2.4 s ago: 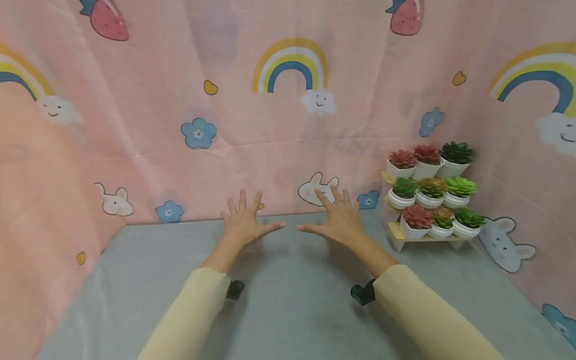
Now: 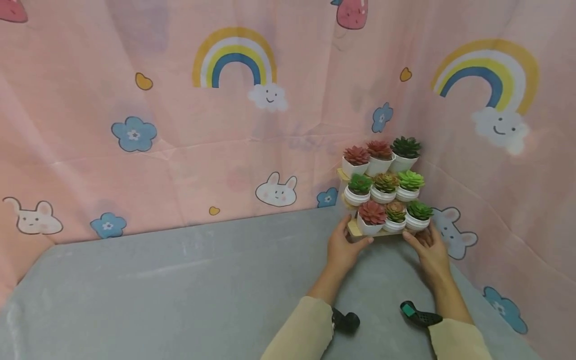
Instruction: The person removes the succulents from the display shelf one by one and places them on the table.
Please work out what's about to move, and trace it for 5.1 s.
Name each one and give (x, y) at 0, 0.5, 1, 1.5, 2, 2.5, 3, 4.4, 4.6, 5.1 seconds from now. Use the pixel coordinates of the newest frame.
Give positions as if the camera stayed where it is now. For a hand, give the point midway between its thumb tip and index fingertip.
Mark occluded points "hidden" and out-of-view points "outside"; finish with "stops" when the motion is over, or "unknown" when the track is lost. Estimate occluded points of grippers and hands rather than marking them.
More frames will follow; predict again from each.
three-tier wooden display shelf: (383, 203) (383, 204) (382, 206) (381, 207) (381, 207) (374, 206) (374, 207) (370, 209) stops
pink succulent in square white pot: (371, 218) (368, 219) (365, 220) (365, 220) (364, 221) (357, 218) (355, 220) (346, 222) stops
orange-green succulent in round white pot: (395, 217) (394, 219) (391, 222) (390, 223) (389, 224) (383, 222) (382, 223) (375, 224) stops
green rosette succulent in round white pot: (419, 216) (418, 220) (417, 222) (417, 223) (416, 224) (411, 223) (410, 223) (403, 224) stops
leafy green succulent in round white pot: (358, 189) (357, 190) (355, 191) (354, 191) (353, 190) (347, 190) (346, 190) (342, 191) stops
left hand: (368, 225) (363, 225) (363, 227) (363, 228) (361, 228) (355, 227) (355, 227) (353, 229) stops
right hand: (423, 223) (414, 227) (415, 228) (411, 227) (410, 228) (404, 226) (406, 227) (406, 231) stops

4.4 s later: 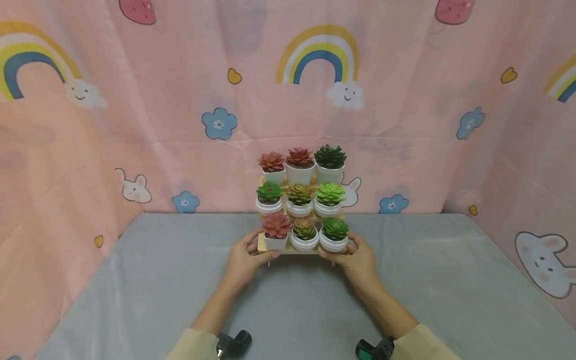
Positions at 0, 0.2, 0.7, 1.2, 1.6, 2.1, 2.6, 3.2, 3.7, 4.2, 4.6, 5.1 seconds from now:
pink succulent in square white pot: (276, 231) (275, 232) (276, 233) (275, 232) (275, 231) (270, 230) (270, 229) (268, 229) (263, 226) (222, 202) (213, 213) (217, 226)
left hand: (281, 239) (279, 240) (277, 240) (278, 241) (279, 240) (281, 240) (279, 236) (278, 234) (267, 225) (238, 205) (227, 214) (230, 226)

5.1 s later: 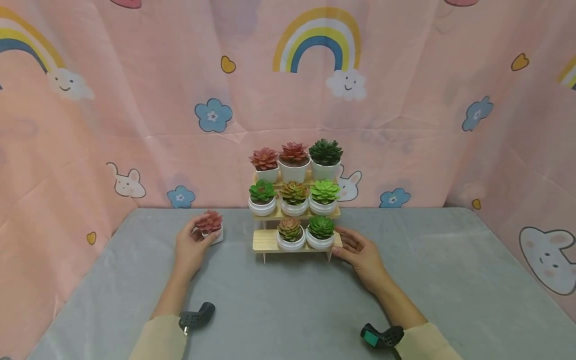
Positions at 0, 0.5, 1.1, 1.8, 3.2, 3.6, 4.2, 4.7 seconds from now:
orange-green succulent in round white pot: (290, 234) (290, 234) (290, 234) (290, 234) (290, 235) (283, 226) (224, 199) (188, 200)
left hand: (226, 223) (224, 227) (222, 210) (275, 222) (304, 233) (297, 224) (240, 195) (205, 197)

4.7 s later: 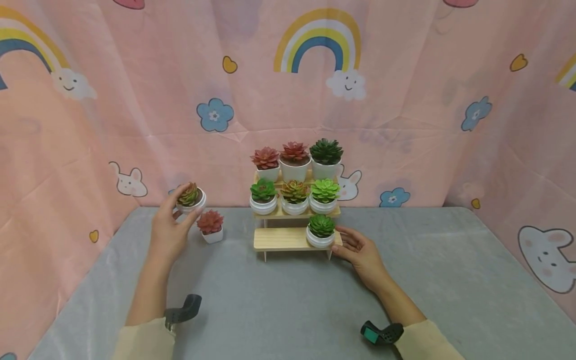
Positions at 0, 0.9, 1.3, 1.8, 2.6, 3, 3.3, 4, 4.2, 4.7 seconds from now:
orange-green succulent in round white pot: (190, 199) (181, 225) stops
left hand: (207, 196) (192, 221) (195, 217) (225, 223) (219, 223) (233, 207) (273, 213) (334, 229) (334, 233) (334, 234)

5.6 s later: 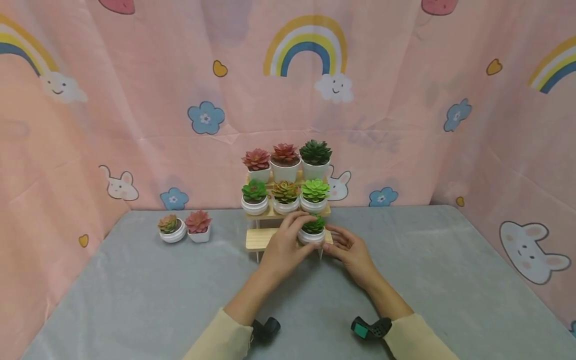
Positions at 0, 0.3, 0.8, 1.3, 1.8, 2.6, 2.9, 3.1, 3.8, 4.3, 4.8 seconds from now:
green rosette succulent in round white pot: (312, 229) (306, 216) (275, 199) (234, 186) (216, 191) (233, 214) (234, 220) (235, 221) (233, 222) stops
left hand: (326, 231) (318, 218) (289, 200) (249, 188) (230, 192) (246, 214) (248, 219) (248, 223) (245, 224) (245, 221) (244, 209)

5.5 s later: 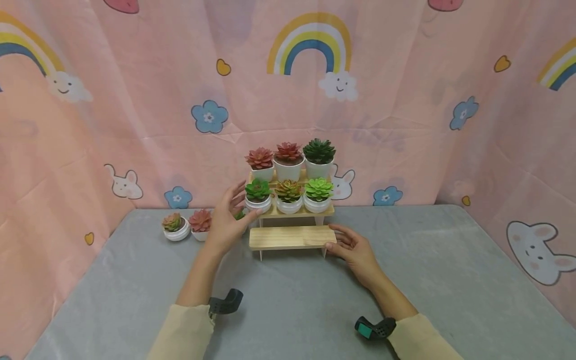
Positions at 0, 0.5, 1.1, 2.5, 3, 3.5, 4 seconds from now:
leafy green succulent in round white pot: (258, 195) (260, 196) (262, 196) (261, 195) (254, 192) (220, 201) (169, 220)
left hand: (263, 194) (271, 193) (272, 195) (272, 196) (266, 192) (232, 202) (182, 221)

